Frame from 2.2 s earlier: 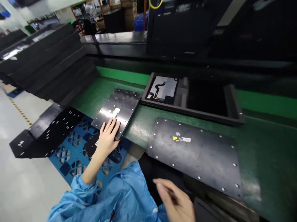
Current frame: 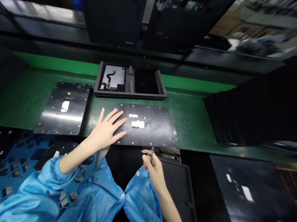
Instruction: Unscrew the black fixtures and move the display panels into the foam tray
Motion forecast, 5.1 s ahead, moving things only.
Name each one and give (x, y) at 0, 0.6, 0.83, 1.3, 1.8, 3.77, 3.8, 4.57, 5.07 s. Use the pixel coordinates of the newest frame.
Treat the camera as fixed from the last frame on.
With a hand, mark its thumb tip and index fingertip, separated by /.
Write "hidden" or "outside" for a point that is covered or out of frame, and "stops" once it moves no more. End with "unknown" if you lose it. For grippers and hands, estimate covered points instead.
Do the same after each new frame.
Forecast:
display panel with ribbon cable: hidden hidden hidden hidden hidden (157, 86) (155, 85) (146, 80) (144, 82)
black fixture with screws: (143, 126) (143, 125) (142, 125) (142, 124) (146, 121) (142, 128) stops
slim metal wrench: (152, 155) (160, 153) (161, 152) (163, 149) hidden (175, 89) (173, 87) hidden hidden
left hand: (125, 132)/(128, 119) (155, 113)/(148, 106) (155, 113)/(149, 105) (146, 147)/(155, 123) (148, 135)/(155, 130) (137, 143)/(137, 128) stops
right hand: (144, 154)/(141, 151) (159, 152)/(153, 150) (161, 150)/(154, 150) (165, 153)/(163, 153) (158, 147)/(159, 151) (164, 80)/(167, 85) (161, 79)/(165, 84) (148, 88)/(150, 84) (147, 92)/(149, 88)

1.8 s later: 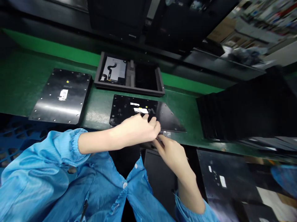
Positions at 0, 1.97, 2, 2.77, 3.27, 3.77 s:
display panel with ribbon cable: hidden (156, 83) (155, 82) (146, 76) (144, 78) (147, 80)
black fixture with screws: (145, 114) (141, 121) stops
left hand: (148, 126)/(154, 122) (136, 135)/(136, 121) stops
right hand: (154, 138)/(155, 142) (163, 76)/(166, 82) (161, 75)/(164, 81) (147, 84)/(149, 80) (146, 88)/(148, 84) (160, 91)/(159, 93)

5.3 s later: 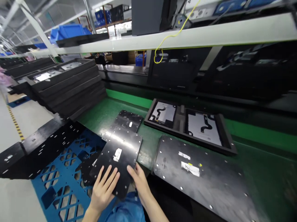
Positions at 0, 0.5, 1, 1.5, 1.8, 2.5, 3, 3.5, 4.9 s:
black fixture with screws: (118, 159) (152, 173) (201, 193) (204, 175) (200, 173) (197, 173) (196, 173) (196, 173) (211, 169)
slim metal wrench: hidden hidden hidden (202, 213) outside outside hidden hidden hidden

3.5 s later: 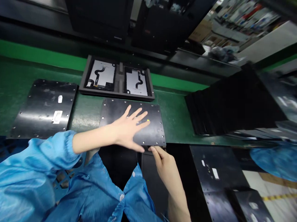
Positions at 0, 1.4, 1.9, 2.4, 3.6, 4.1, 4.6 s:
display panel with ribbon cable: hidden hidden hidden (137, 152) (127, 130) (132, 130) (134, 131)
dark gray foam tray: (155, 182) (155, 182) (155, 182) (155, 182) (162, 190) hidden hidden
left hand: (142, 146)/(149, 120) (140, 128)/(145, 121) (134, 143)/(140, 134) (134, 138)/(136, 135) (127, 125)/(122, 126) (126, 126)/(126, 124) (127, 128)/(127, 122)
right hand: (153, 147)/(148, 151) (162, 150)/(152, 144) unknown

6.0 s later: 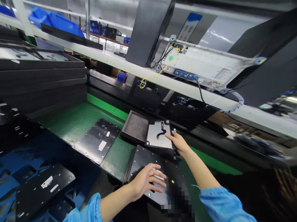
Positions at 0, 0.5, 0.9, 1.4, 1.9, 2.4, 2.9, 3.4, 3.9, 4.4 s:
display panel with ribbon cable: (160, 135) (156, 128) (137, 125) stops
black fixture with screws: (160, 179) (160, 179) (160, 179) (160, 179) (159, 178) (161, 178) (167, 180) (166, 176) (166, 176) (161, 178)
slim metal wrench: (175, 137) (166, 125) (169, 132) (207, 187) (195, 187) (184, 186) (147, 165) (115, 147) (110, 151) (110, 151)
left hand: (152, 163)/(161, 169) (155, 168)/(162, 172) (158, 173)/(164, 176) (141, 163)/(143, 162) (134, 154)/(132, 148) (131, 154)/(132, 151) (130, 160)/(130, 156) (96, 187)/(100, 185) (130, 161)/(130, 154) (134, 154)/(133, 148)
right hand: (164, 134)/(164, 132) (159, 125)/(160, 125) (160, 120)/(157, 121) (191, 177)/(190, 177) (188, 182)/(182, 180) (188, 186)/(182, 181) (144, 191)/(140, 173) (110, 155)/(114, 145) (198, 201)/(196, 194) (191, 187)/(177, 175)

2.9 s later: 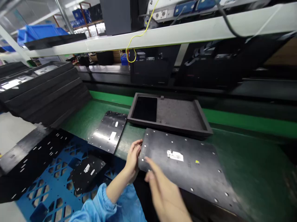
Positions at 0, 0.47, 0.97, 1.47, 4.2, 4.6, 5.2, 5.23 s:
black fixture with screws: (183, 163) (181, 160) (181, 160) (178, 162) outside outside outside outside
slim metal wrench: (165, 148) (125, 136) (124, 140) stops
left hand: (140, 146)/(141, 142) (113, 175)/(118, 172) (139, 148)/(140, 141) (143, 140)/(144, 134) outside/(189, 196) outside/(202, 211) (225, 192)/(207, 166) (225, 193)/(207, 166)
right hand: (152, 179)/(148, 159) (117, 145)/(122, 135) (237, 185)/(235, 177) (227, 168)/(205, 154) outside outside outside outside

